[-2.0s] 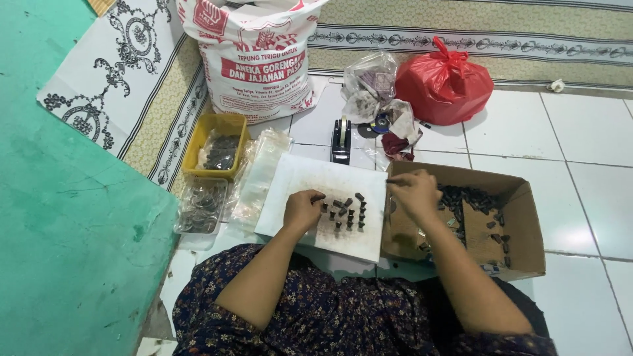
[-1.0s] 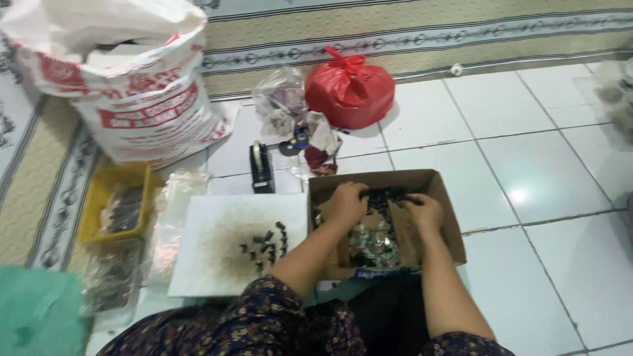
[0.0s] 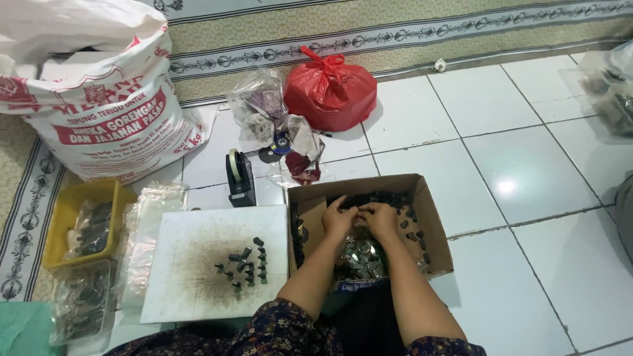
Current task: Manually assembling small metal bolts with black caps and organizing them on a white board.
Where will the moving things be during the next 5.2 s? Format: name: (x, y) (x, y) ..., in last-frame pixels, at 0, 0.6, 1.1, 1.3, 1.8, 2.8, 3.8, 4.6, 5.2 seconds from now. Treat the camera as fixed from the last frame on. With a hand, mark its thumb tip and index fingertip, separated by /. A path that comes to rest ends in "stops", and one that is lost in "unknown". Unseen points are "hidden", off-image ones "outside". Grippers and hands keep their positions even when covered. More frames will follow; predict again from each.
small bolt with black cap: hidden (360, 214) (368, 211) (347, 221) (294, 258) (283, 292) (213, 277) hidden hidden
left hand: (360, 213)/(350, 201) (354, 210)/(353, 213) (349, 223)/(343, 222) (340, 229)/(334, 226) (292, 259)/(291, 250) (282, 291)/(281, 281) (200, 277)/(198, 266) (214, 270)/(218, 261) (217, 242)/(214, 226)
right hand: (363, 214)/(360, 210) (363, 211)/(360, 210) (370, 210)/(374, 202) (351, 223)/(356, 210) (302, 261)/(295, 253) (287, 296)/(282, 287) (220, 279)/(220, 274) (226, 268)/(226, 266) (348, 209)/(351, 202)

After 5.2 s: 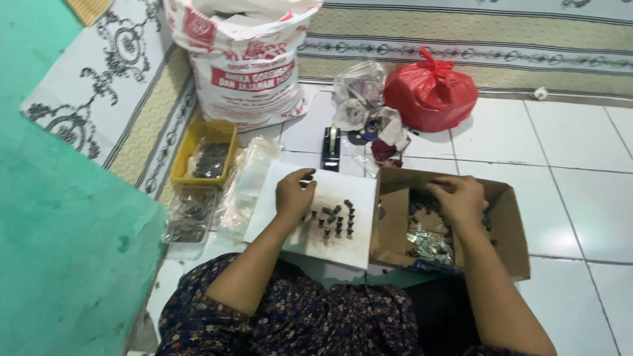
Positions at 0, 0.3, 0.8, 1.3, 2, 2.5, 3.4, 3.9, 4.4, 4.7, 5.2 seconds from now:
small bolt with black cap: hidden hidden hidden hidden (444, 201) (446, 195) (352, 232) (350, 236) (361, 236) (355, 228) (361, 228)
left hand: (313, 185)/(313, 172) (401, 191)/(408, 182) (409, 216)/(409, 214) (412, 215)/(410, 216) (432, 198)/(426, 201) (418, 203)/(413, 202) (345, 230)/(348, 231) (346, 233)/(347, 233) (354, 234)/(355, 233) (351, 226)/(352, 226) (354, 227)/(355, 226)
right hand: (435, 187)/(438, 181) (464, 209)/(469, 205) (426, 220)/(426, 216) (428, 218)/(425, 213) (444, 202)/(443, 198) (450, 199)/(453, 191) (359, 234)/(356, 230) (358, 239)/(354, 232) (366, 239)/(362, 232) (362, 231)/(359, 222) (362, 230)/(362, 222)

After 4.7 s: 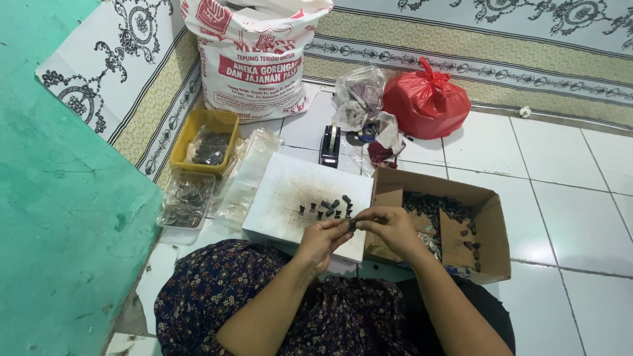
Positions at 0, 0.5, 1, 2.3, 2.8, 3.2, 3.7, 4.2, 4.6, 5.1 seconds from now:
small bolt with black cap: (352, 225) (357, 226) (359, 224) (354, 221) (355, 222) (354, 225) (358, 226) (332, 201) (309, 179) (305, 190)
left hand: (348, 224)/(348, 224) (351, 224)/(351, 225) (352, 224)/(352, 223) (348, 217)/(351, 219) (349, 217)/(350, 220) (350, 219)/(351, 222) (353, 222)/(353, 224) (327, 201)/(326, 201) (308, 184)/(305, 178) (297, 202)/(299, 191)
right hand: (359, 228)/(357, 220) (359, 228)/(359, 220) (365, 224)/(364, 216) (366, 219)/(362, 211) (364, 218)/(360, 213) (365, 225)/(359, 218) (361, 229)/(359, 220) (337, 205)/(336, 196) (311, 183)/(311, 178) (306, 199)/(307, 194)

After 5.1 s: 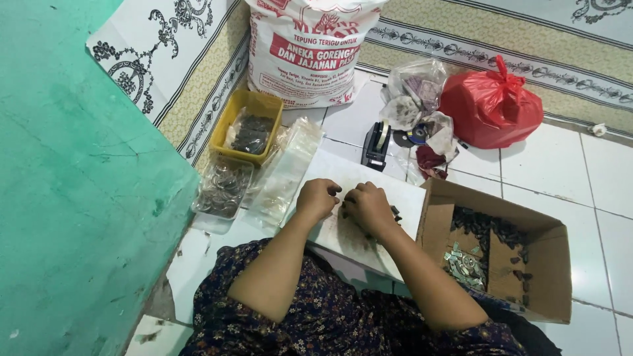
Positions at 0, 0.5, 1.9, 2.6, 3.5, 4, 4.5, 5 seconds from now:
small bolt with black cap: hidden hidden hidden (492, 235) (421, 236) (413, 244) (413, 255) (404, 248)
left hand: (336, 205)/(340, 193) (338, 196)/(341, 183) (467, 236)/(459, 234) (469, 237)/(465, 236) (410, 234)/(410, 235) (404, 235)/(404, 237) (410, 248)/(406, 250) (405, 243)/(399, 243)
right hand: (348, 204)/(349, 199) (372, 204)/(369, 196) (461, 241)/(456, 237) (498, 232)/(495, 230) (437, 240)/(437, 229) (432, 250)/(429, 241) (429, 259)/(423, 249) (415, 246)/(410, 240)

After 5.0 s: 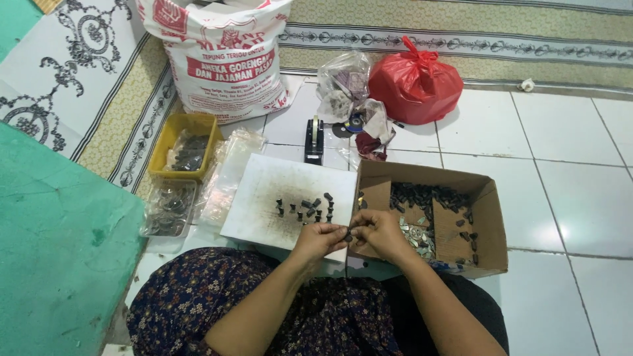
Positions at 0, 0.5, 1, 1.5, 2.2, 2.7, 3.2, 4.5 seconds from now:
small bolt with black cap: (348, 235) (288, 196) hidden hidden (285, 197) stops
small bolt with black cap: hidden hidden hidden hidden hidden hidden (413, 205) (355, 210)
left hand: (346, 230)/(345, 232) (277, 198)/(279, 189) (277, 192)/(281, 185) (290, 182)/(291, 172) (404, 207)/(405, 205) (395, 205)/(394, 207) (405, 207)/(406, 204) (358, 219)/(350, 211)
right hand: (356, 232)/(351, 227) (297, 198)/(296, 194) (287, 198)/(288, 197) (330, 189)/(328, 184) (424, 211)/(423, 205) (410, 211)/(407, 206) (413, 207)/(412, 205) (358, 209)/(359, 202)

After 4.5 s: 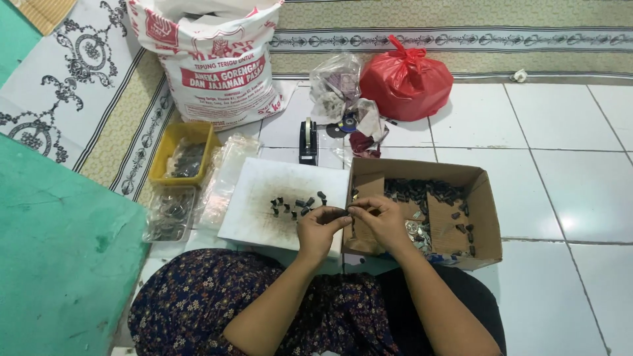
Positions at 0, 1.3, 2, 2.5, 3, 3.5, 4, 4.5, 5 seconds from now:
small bolt with black cap: (348, 212) (339, 209) (283, 206) (284, 210) stops
left hand: (352, 221)/(344, 213) (336, 221)/(333, 209) (279, 213)/(281, 208) (283, 211)/(285, 206) (381, 198)/(385, 192) (395, 203)/(392, 206) (395, 201)/(394, 203) (409, 194)/(406, 200) (394, 196)/(393, 199)
right hand: (351, 210)/(352, 204) (340, 213)/(340, 209) (286, 214)/(289, 211) (296, 210)/(295, 206) (420, 190)/(422, 186) (408, 209)/(406, 203) (406, 207)/(404, 202) (415, 195)/(416, 192) (423, 183)/(420, 180)

